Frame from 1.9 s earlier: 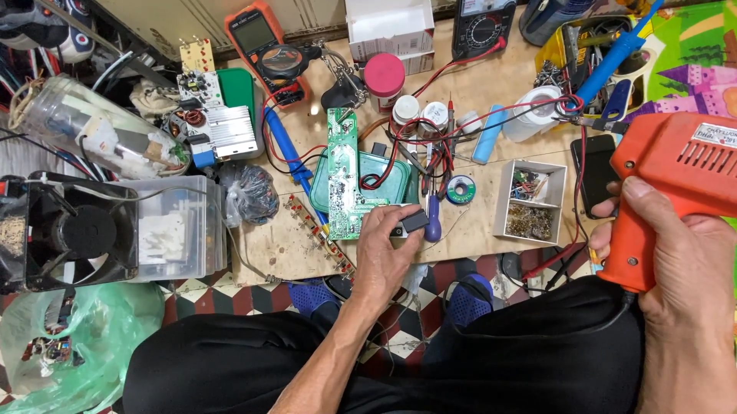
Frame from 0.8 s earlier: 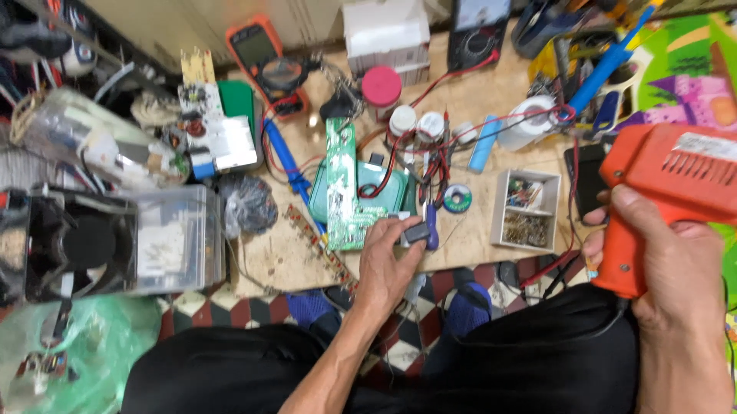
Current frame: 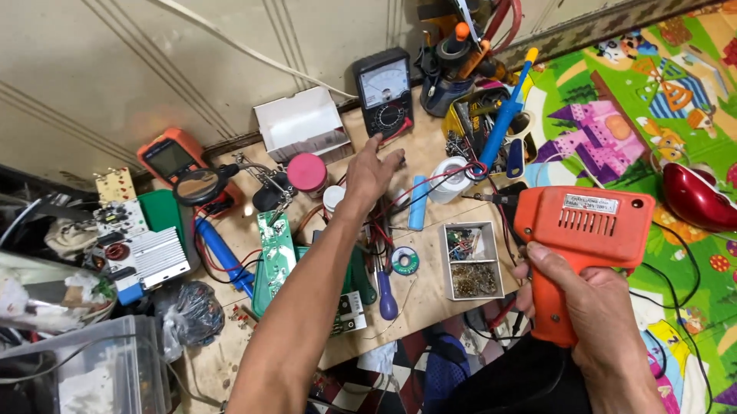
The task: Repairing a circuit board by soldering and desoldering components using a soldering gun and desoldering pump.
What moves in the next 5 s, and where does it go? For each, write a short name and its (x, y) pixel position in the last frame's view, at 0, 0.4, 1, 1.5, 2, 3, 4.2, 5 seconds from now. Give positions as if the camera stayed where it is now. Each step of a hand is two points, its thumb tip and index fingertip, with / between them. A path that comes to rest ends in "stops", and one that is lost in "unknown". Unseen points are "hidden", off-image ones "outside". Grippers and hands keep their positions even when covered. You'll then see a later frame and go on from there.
orange soldering gun: (570, 236) (603, 246) (644, 281) (595, 315) (575, 308) (471, 272) (462, 267) (462, 267)
small black rectangular component: (400, 161) (382, 156) stops
white two-compartment parts box: (471, 261) (471, 261) (471, 261) (470, 252) (472, 240) (456, 222) stops
narrow brown circuit board strip: (244, 317) (244, 317) (244, 317) (244, 317) (244, 317) (244, 317) (237, 377) (210, 383)
left hand: (400, 150)/(380, 133) (363, 232)/(361, 210) (467, 323)/(454, 315) (473, 294)/(458, 291) (470, 314)/(472, 294) outside/(185, 409) outside/(76, 372) (216, 340)/(228, 339)
right hand: (531, 247)/(520, 265) (555, 251)/(548, 266) (598, 264)/(585, 283) (566, 312)/(549, 320) (542, 302)/(533, 324) (472, 282)/(460, 283) (293, 400)/(296, 391) (313, 400)/(322, 368)

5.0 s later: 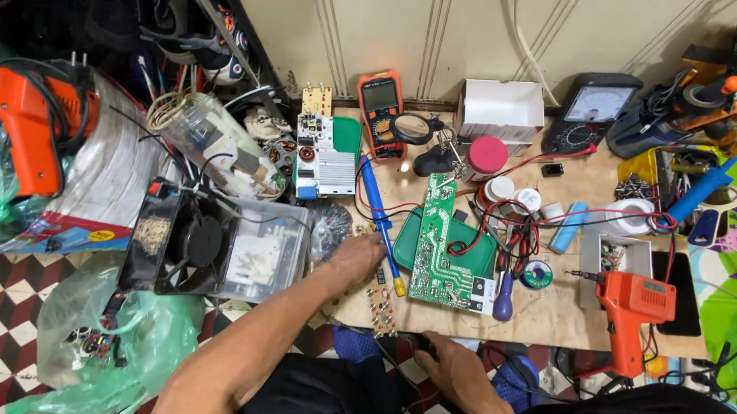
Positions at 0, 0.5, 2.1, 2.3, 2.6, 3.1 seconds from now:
narrow brown circuit board strip: (379, 293) (380, 299) (367, 301) (357, 290) (381, 308) (381, 308)
small blue desoldering pump with yellow cap: (379, 219) (379, 219) (379, 219) (379, 219) (379, 219) (348, 223)
large blue desoldering pump with yellow plunger: (705, 190) (705, 190) hidden (691, 250) (499, 324) (474, 320)
left hand: (357, 263)/(368, 267) (398, 239)/(379, 259) (383, 239)/(373, 243) (380, 249)/(378, 247) (383, 253)/(377, 253) (348, 247)/(339, 225)
right hand: (417, 354)/(426, 331) (469, 360)/(457, 340) unknown

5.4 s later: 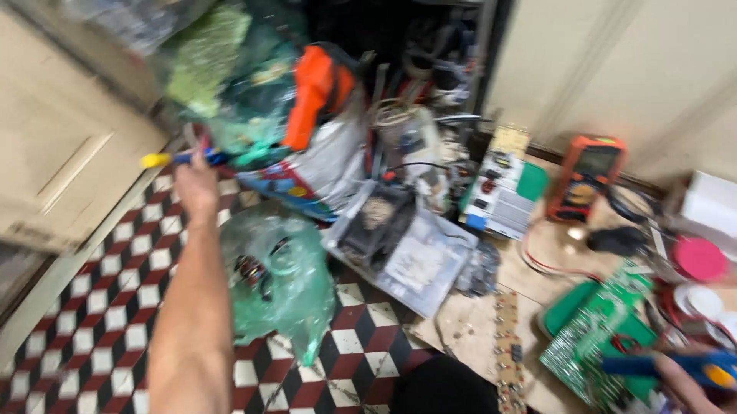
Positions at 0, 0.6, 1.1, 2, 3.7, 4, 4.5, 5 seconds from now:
green L-shaped circuit board: (593, 325) (593, 325) (593, 325) (593, 325) (593, 325) (593, 325) (607, 308) (613, 316)
small blue desoldering pump with yellow cap: (193, 158) (295, 197) hidden hidden hidden hidden hidden hidden
large blue desoldering pump with yellow plunger: (697, 367) (689, 372) outside outside (546, 371) (546, 365) (558, 347) (562, 337)
left hand: (196, 143)/(199, 153) outside/(597, 325) (601, 407)/(617, 397) outside (578, 378)/(556, 379) (579, 367)/(557, 357) (590, 350)/(571, 340) (606, 339)/(566, 316)
right hand: (654, 361)/(670, 350) (635, 388)/(632, 367) outside outside unknown

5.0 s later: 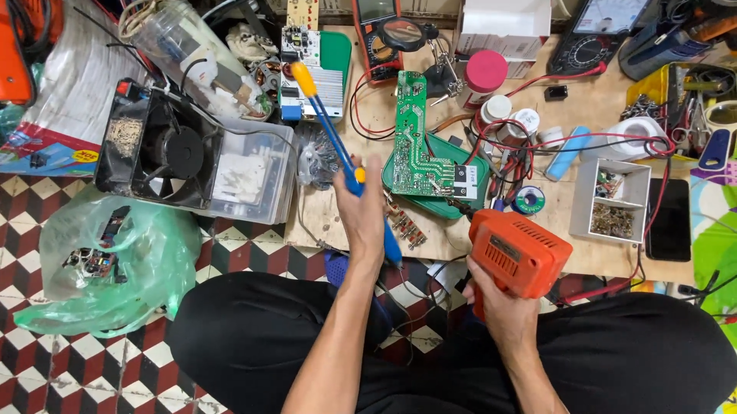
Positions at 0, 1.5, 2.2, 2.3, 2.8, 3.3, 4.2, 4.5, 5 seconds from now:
orange soldering gun: (515, 253) (478, 242) (476, 242) (476, 243) (479, 242) (473, 239) (468, 238) stops
large blue desoldering pump with yellow plunger: (352, 178) (355, 143) (351, 144) (350, 145) (349, 144) (350, 144) (347, 148) stops
left hand: (375, 162)/(361, 160) (365, 135)/(358, 121) (358, 142)/(357, 131) (357, 142)/(357, 131) (355, 142)/(356, 130) (359, 140)/(355, 130) (355, 143)/(352, 132) stops
right hand: (473, 264)/(476, 258) (444, 258)/(449, 251) (444, 257)/(467, 222) (444, 258)/(465, 224) (444, 255)/(471, 224) (438, 255)/(459, 230) (431, 253)/(454, 228) stops

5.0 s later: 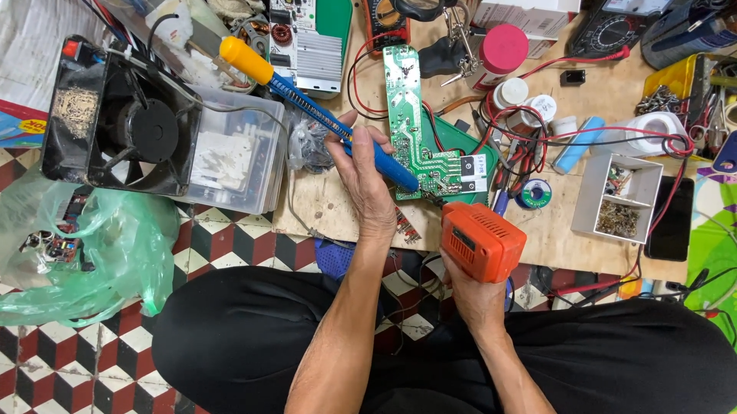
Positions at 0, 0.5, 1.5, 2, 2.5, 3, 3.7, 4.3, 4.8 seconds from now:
orange soldering gun: (481, 241) (482, 241) (495, 251) (579, 263) (654, 235) (631, 210) (572, 247) (517, 241) (511, 238)
large blue desoldering pump with yellow plunger: (349, 137) (349, 134) (335, 138) (431, 208) (470, 292) (486, 289) (389, 191) (404, 126) (403, 122)
left hand: (359, 131)/(354, 117) (358, 130)/(354, 114) (342, 130)/(335, 110) (430, 219)/(436, 182) (459, 272)/(484, 264) (491, 289)/(504, 271) (420, 231)/(395, 193) (381, 116)/(428, 114) (384, 115)/(424, 120)
right hand: (439, 251)/(468, 223) (440, 248)/(473, 218) (440, 258)/(477, 225) (515, 261)/(552, 237) (587, 232)/(596, 209) (566, 205)/(568, 199) (521, 249)/(530, 236) (473, 250)/(496, 227) (473, 247)/(496, 215)

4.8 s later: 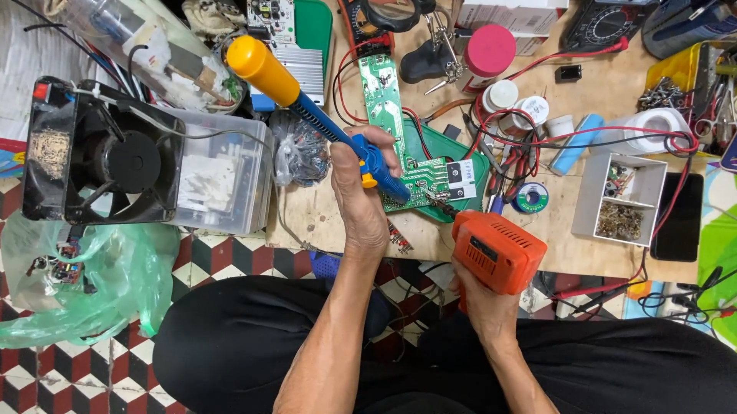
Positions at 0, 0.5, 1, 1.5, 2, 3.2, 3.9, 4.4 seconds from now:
orange soldering gun: (496, 251) (496, 252) (498, 251) (496, 250) (495, 250) (495, 250) (494, 251) (529, 272)
large blue desoldering pump with yellow plunger: (362, 151) (360, 153) (366, 158) (366, 156) (360, 155) (360, 149) (365, 151) (313, 173)
left hand: (338, 147)/(387, 145) (354, 151)/(391, 151) (388, 157)/(395, 157) (386, 157)/(395, 154) (391, 155)/(396, 158) (388, 146)/(390, 141) (398, 142)/(396, 140) (348, 163)/(350, 157)
right hand: (458, 261)/(480, 227) (457, 261)/(479, 226) (457, 260)/(481, 225) (457, 260)/(481, 226) (455, 260)/(479, 226) (456, 260)/(479, 226) (451, 260)/(469, 236) (484, 278)/(523, 242)

